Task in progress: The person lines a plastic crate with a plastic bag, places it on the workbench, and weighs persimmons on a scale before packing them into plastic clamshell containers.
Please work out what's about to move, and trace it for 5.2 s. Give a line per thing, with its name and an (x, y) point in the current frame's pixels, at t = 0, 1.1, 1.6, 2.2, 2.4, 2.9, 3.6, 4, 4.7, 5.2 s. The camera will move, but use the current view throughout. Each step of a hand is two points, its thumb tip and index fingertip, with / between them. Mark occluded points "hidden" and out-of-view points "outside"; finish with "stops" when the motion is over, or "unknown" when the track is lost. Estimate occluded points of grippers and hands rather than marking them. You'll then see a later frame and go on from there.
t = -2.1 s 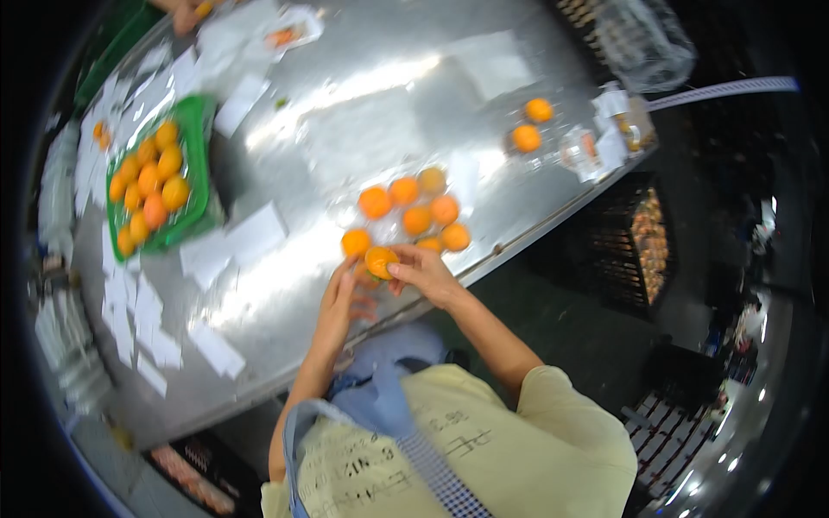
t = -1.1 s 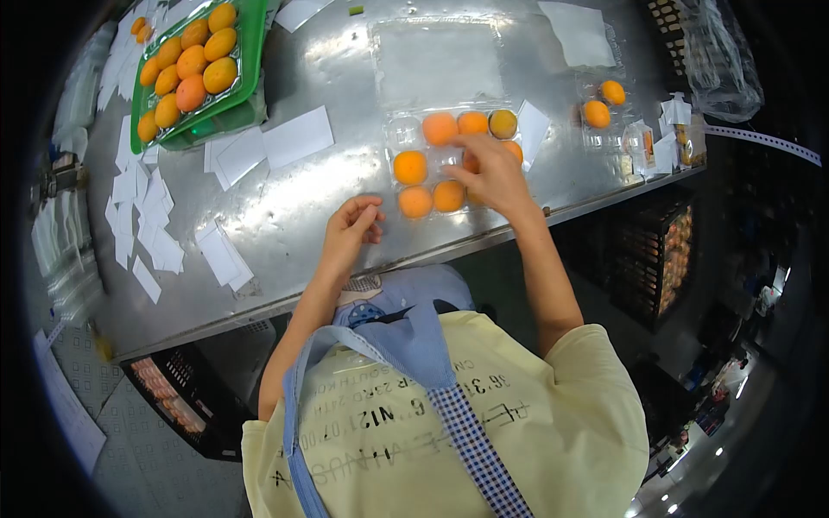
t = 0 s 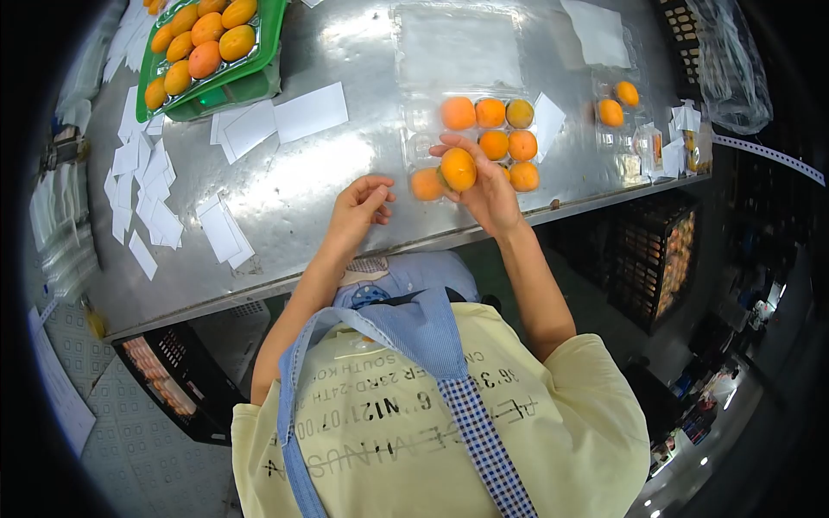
orange persimmon: (457, 168) (554, 137) (555, 119) (600, 167) (594, 166) (607, 161) (637, 127) (644, 132) (771, 90) hidden
greenish-yellow persimmon: (519, 113) (519, 113) (546, 108) (567, 143) (572, 145) (601, 142) (629, 117) stops
left hand: (386, 188)/(392, 184) (415, 177)/(419, 176) (430, 178)/(419, 167) (577, 139)/(572, 125) (585, 146)/(575, 125) (583, 150)/(575, 134) (572, 154)/(570, 147) (569, 153)/(567, 146) (535, 141)/(530, 130) (423, 180)/(421, 172)
right hand: (479, 153)/(445, 140) (538, 129)/(547, 113) (553, 121)/(561, 96) (603, 165)/(608, 133) (598, 165)/(607, 133) (613, 155)/(626, 132) (639, 129)/(642, 112) (670, 130)/(654, 113) (774, 99)/(765, 87) (599, 126)/(594, 114)

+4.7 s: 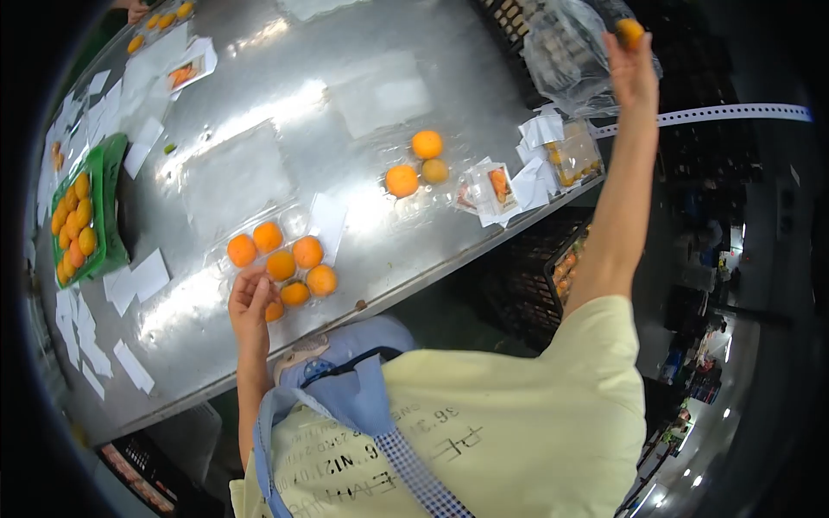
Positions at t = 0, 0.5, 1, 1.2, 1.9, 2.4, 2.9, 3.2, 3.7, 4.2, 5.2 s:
orange persimmon: (272, 308) (272, 308) (272, 308) (272, 308) (290, 280) (296, 277) (273, 296) (262, 309) (271, 314) (420, 139) hidden
orange persimmon: (281, 265) (281, 265) (281, 265) (281, 265) (281, 265) (281, 265) (281, 265) (281, 265) (281, 265) (281, 265) (303, 253)
clear plastic clamshell container: (256, 223) (260, 222) (274, 208) stops
left hand: (264, 280)/(263, 267) (226, 320)/(228, 311) (251, 310)/(248, 296) (250, 312)/(249, 298) (248, 313)/(246, 301) (269, 319)/(245, 293) (251, 325)/(250, 285) (222, 316)/(251, 291) (232, 307)/(271, 306) (250, 310)/(260, 301) (247, 313)/(249, 302)
right hand: (634, 41)/(617, 33) (355, 219)/(352, 205) (330, 245)/(327, 232) (306, 276)/(301, 262) (285, 308)/(272, 275) (288, 286)/(280, 269) (288, 271)/(280, 276) (287, 273)/(281, 277) (281, 295)/(276, 283) (433, 140)/(424, 137) (306, 263)/(287, 249)

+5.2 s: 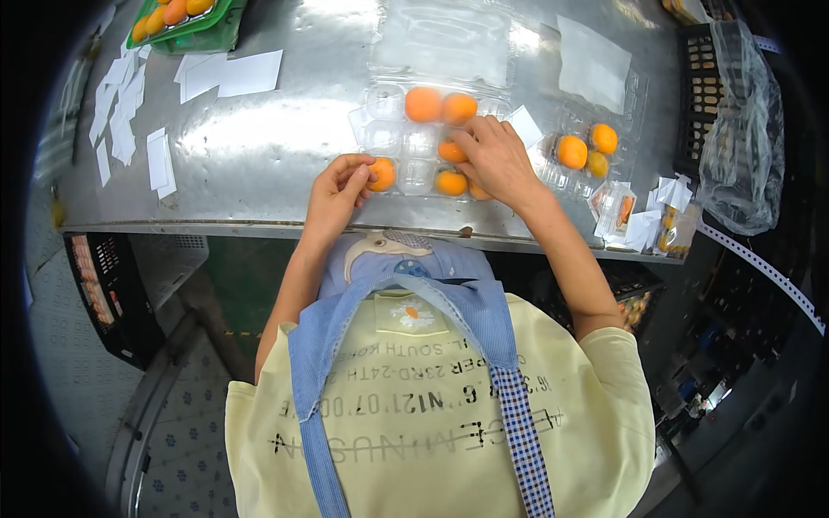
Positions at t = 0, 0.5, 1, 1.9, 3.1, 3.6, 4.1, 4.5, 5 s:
orange persimmon: (452, 150) (458, 168) (416, 161) (425, 171) (428, 172) (427, 174) (426, 175) (431, 175) (421, 163)
yellow-orange persimmon: (451, 183) (451, 181) (451, 179) (499, 180) (562, 180) (563, 179) (571, 186) (593, 194) (588, 191)
left hand: (365, 170)/(373, 161) (442, 201)/(439, 144) (422, 186)/(411, 140) (426, 180)/(423, 141) (425, 177)/(426, 145) (425, 179)/(426, 147) (424, 179)/(425, 148) (428, 179)/(431, 147) (366, 143)/(418, 135)
right hand: (465, 162)/(456, 137) (472, 178)/(468, 150) (459, 195)/(461, 161) (496, 203)/(509, 158) (569, 197)/(579, 176) (562, 193)/(583, 177) (572, 197)/(592, 185) (592, 207)/(610, 194) (487, 182)/(509, 147)

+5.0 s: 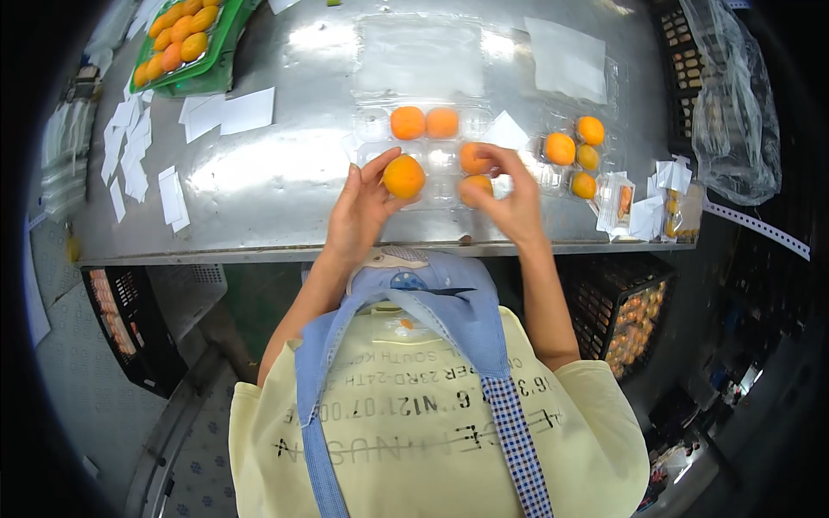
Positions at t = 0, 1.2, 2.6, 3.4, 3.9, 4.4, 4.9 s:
orange persimmon: (403, 176) (154, 141) (151, 49) stops
left hand: (349, 163)/(399, 151) (129, 228)/(129, 214) (136, 236)/(138, 238) (136, 239)/(143, 247) stops
right hand: (469, 186)/(486, 150) (135, 135)/(137, 141) (107, 71)/(118, 59) (126, 38)/(147, 44) (144, 33)/(165, 42) (163, 33)/(172, 39) (156, 55)/(161, 42)

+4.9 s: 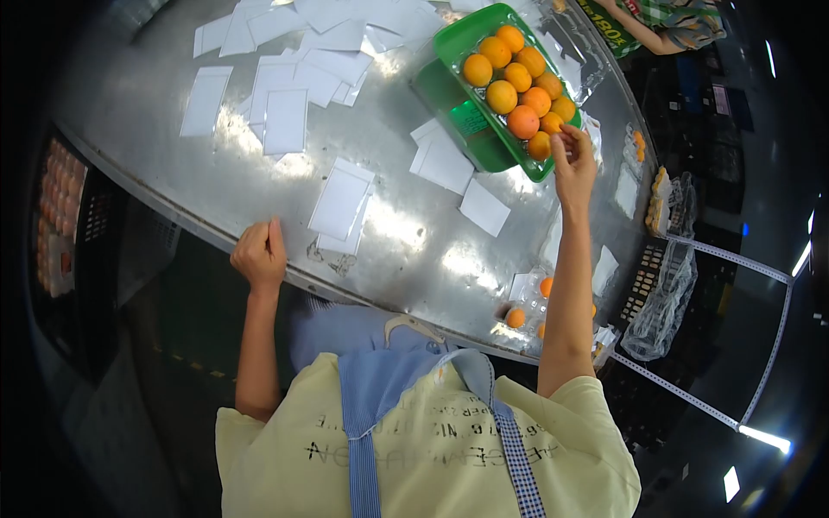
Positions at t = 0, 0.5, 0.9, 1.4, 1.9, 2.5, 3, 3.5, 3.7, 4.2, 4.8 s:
orange persimmon: (530, 61) (530, 61) (530, 61) (530, 61) (530, 60) (580, 188) (551, 326) (535, 330) stops
left hand: (274, 217)/(269, 241) (274, 216)/(268, 242) (276, 214)/(272, 238) (276, 215)/(271, 238) (277, 214)/(274, 234) (281, 217)/(276, 235) (284, 217)/(270, 219) (285, 215)/(267, 214) (287, 214)/(268, 214) stops
right hand: (556, 136)/(560, 127) (593, 75)/(592, 72) (594, 119)/(578, 126) (573, 94)/(580, 84) (533, 68)/(541, 53) (607, 196)/(583, 174) (548, 327)/(557, 319) (531, 331)/(547, 328) (532, 329)/(547, 327) (564, 331)/(570, 331) (524, 334)/(540, 320)

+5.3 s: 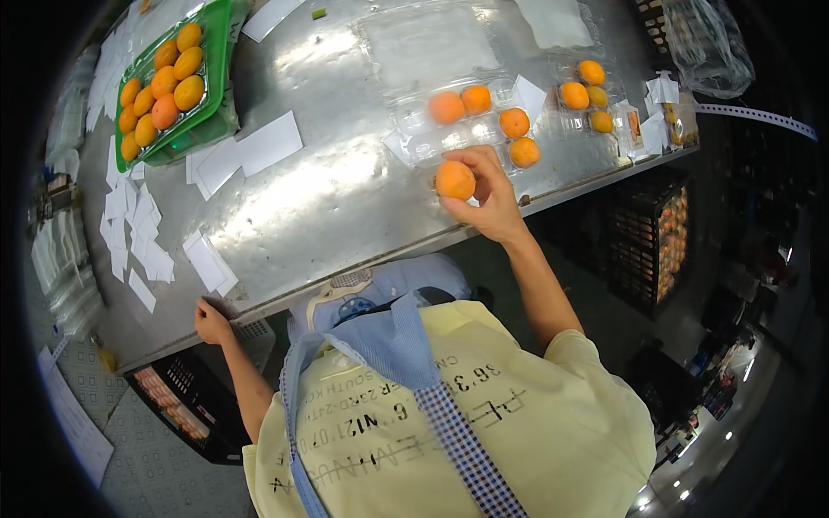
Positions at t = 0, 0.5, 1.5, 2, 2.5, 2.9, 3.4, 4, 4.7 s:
yellow-orange persimmon: (601, 122) (601, 122) (601, 122) (601, 122) (601, 122) (609, 121) (597, 112) (521, 95) (175, 112)
orange persimmon: (455, 180) (469, 193) (562, 91) hidden hidden hidden hidden hidden hidden
right hand: (444, 201)/(451, 161) (461, 191)/(453, 182) (588, 81)/(570, 77) (697, 36)/(693, 26) (610, 118)/(624, 117) (602, 121)/(616, 118) (595, 119)/(610, 96) (519, 115)/(523, 79) (177, 138)/(173, 91)

